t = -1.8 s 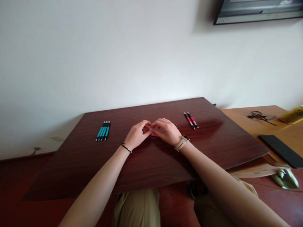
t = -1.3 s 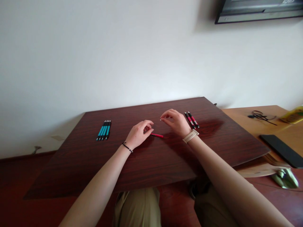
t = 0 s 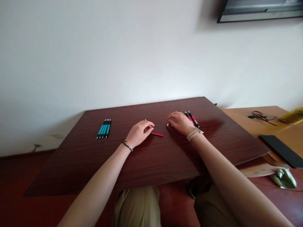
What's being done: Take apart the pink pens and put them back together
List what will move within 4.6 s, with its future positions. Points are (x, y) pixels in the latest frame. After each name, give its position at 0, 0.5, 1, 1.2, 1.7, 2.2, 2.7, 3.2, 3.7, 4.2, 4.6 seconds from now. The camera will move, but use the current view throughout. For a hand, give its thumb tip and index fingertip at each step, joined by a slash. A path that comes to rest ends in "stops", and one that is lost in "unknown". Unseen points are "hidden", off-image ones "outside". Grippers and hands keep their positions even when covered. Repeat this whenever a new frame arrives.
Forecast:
pink pen barrel: (158, 134) (158, 134) (158, 134) (157, 134) (158, 123) (155, 127) (154, 126) (158, 123) (162, 120) (168, 116) (166, 116)
left hand: (152, 128)/(154, 128) (152, 128)/(154, 128) (152, 131)/(155, 130) (152, 132)/(153, 132) (152, 126)/(153, 125) (153, 125)/(153, 123) (151, 122)/(152, 122) (145, 118)/(146, 120) stops
right hand: (169, 120)/(167, 121) (170, 123)/(168, 125) (176, 118)/(170, 116) (175, 117)/(169, 116) (169, 119)/(164, 117) (154, 128)/(151, 126) (154, 129)/(150, 126) (158, 123)/(152, 119) (161, 122)/(155, 116) (166, 117)/(160, 112) (166, 117)/(160, 112)

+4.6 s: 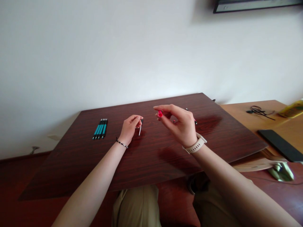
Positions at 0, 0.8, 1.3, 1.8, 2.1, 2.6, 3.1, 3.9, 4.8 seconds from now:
pink pen barrel: (160, 114) (159, 113) (171, 103) (178, 105) (180, 106) (169, 112) (157, 134) (156, 133) (152, 127)
left hand: (141, 117)/(143, 119) (141, 118)/(143, 120) (141, 118)/(143, 120) (141, 117)/(143, 119) (141, 117)/(143, 119) (141, 118)/(143, 120) (156, 132)/(156, 128) (157, 135)/(154, 135) (154, 124)/(153, 129)
right hand: (160, 115)/(154, 110) (160, 115)/(154, 110) (169, 107)/(165, 102) (178, 105)/(183, 93) (176, 107)/(181, 97) (174, 109)/(176, 104) (169, 116)/(168, 110) (169, 118)/(166, 114) (152, 137)/(149, 116)

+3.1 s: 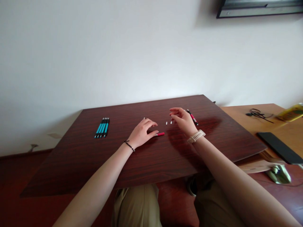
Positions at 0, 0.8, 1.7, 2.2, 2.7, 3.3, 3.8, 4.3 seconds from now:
pink pen barrel: (159, 134) (157, 133) (155, 127) (157, 126) (182, 116) (181, 120) stops
left hand: (158, 132)/(158, 128) (159, 135)/(155, 135) (156, 124)/(155, 129) (156, 123)/(155, 128) (155, 124)/(155, 128) (155, 124)/(155, 128) (155, 125)/(155, 128) (146, 118)/(146, 122)
right hand: (171, 116)/(170, 111) (172, 118)/(168, 114) (154, 137)/(152, 115) (156, 134)/(155, 113) (180, 124)/(183, 116) (181, 127)/(182, 121) (183, 128)/(182, 120) (184, 128)/(182, 116)

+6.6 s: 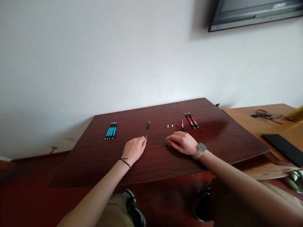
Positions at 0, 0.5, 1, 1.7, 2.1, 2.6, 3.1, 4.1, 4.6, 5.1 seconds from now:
white ink refill: (146, 137) (154, 144) (158, 144) (155, 141) (156, 135) (155, 128) (154, 131) (157, 127) stops
small metal spring: (147, 134) (156, 142) hidden hidden hidden hidden (162, 128) stops
left hand: (146, 141)/(144, 145) (154, 146)/(151, 149) (159, 147)/(156, 150) (155, 143)/(153, 147) (156, 137)/(153, 140) (156, 129)/(154, 132) (156, 135)/(152, 137) (156, 133)/(154, 136) (156, 132)/(153, 136) (148, 125)/(144, 127)
right hand: (169, 142)/(167, 142) (167, 146)/(162, 143) (166, 149)/(160, 143) (168, 153)/(162, 143) (164, 151)/(161, 139) (160, 139)/(160, 133) (161, 141)/(161, 136) (160, 142)/(161, 135) (161, 143)/(160, 135) (162, 145)/(160, 136)

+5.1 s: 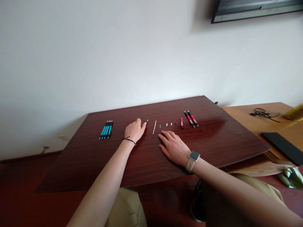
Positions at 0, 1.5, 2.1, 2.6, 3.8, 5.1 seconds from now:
black pen grip section: (146, 123) (156, 135) (155, 135) (156, 136) (141, 130) (134, 128)
silver pen tip cone: (147, 120) (160, 135) (160, 136) (161, 135) (160, 138) (146, 127)
left hand: (145, 123)/(141, 126) (154, 133)/(151, 143) (153, 136)/(152, 135) (153, 135)/(151, 136) (141, 125)/(140, 130) (137, 128)/(137, 128)
right hand: (161, 145)/(158, 135) (160, 135)/(162, 136) (160, 138)/(161, 137) (161, 137)/(161, 137) (162, 136)/(162, 136) (148, 127)/(147, 128)

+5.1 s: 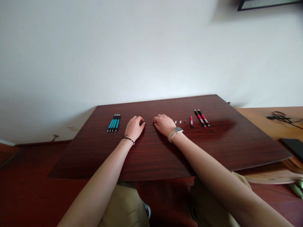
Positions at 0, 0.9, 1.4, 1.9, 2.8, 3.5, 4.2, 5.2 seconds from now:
left hand: (144, 123)/(144, 123) (152, 130)/(153, 127) (142, 125)/(141, 125) (148, 123)/(146, 123) (178, 170)/(183, 143) (175, 170)/(180, 144) (170, 164)/(174, 143) (148, 127)/(148, 118)
right hand: (155, 123)/(154, 123) (163, 156)/(156, 147) (168, 156)/(160, 145) (167, 155)/(160, 145) (172, 169)/(162, 156) (172, 170)/(161, 155) (178, 163)/(166, 146) (175, 161)/(165, 145)

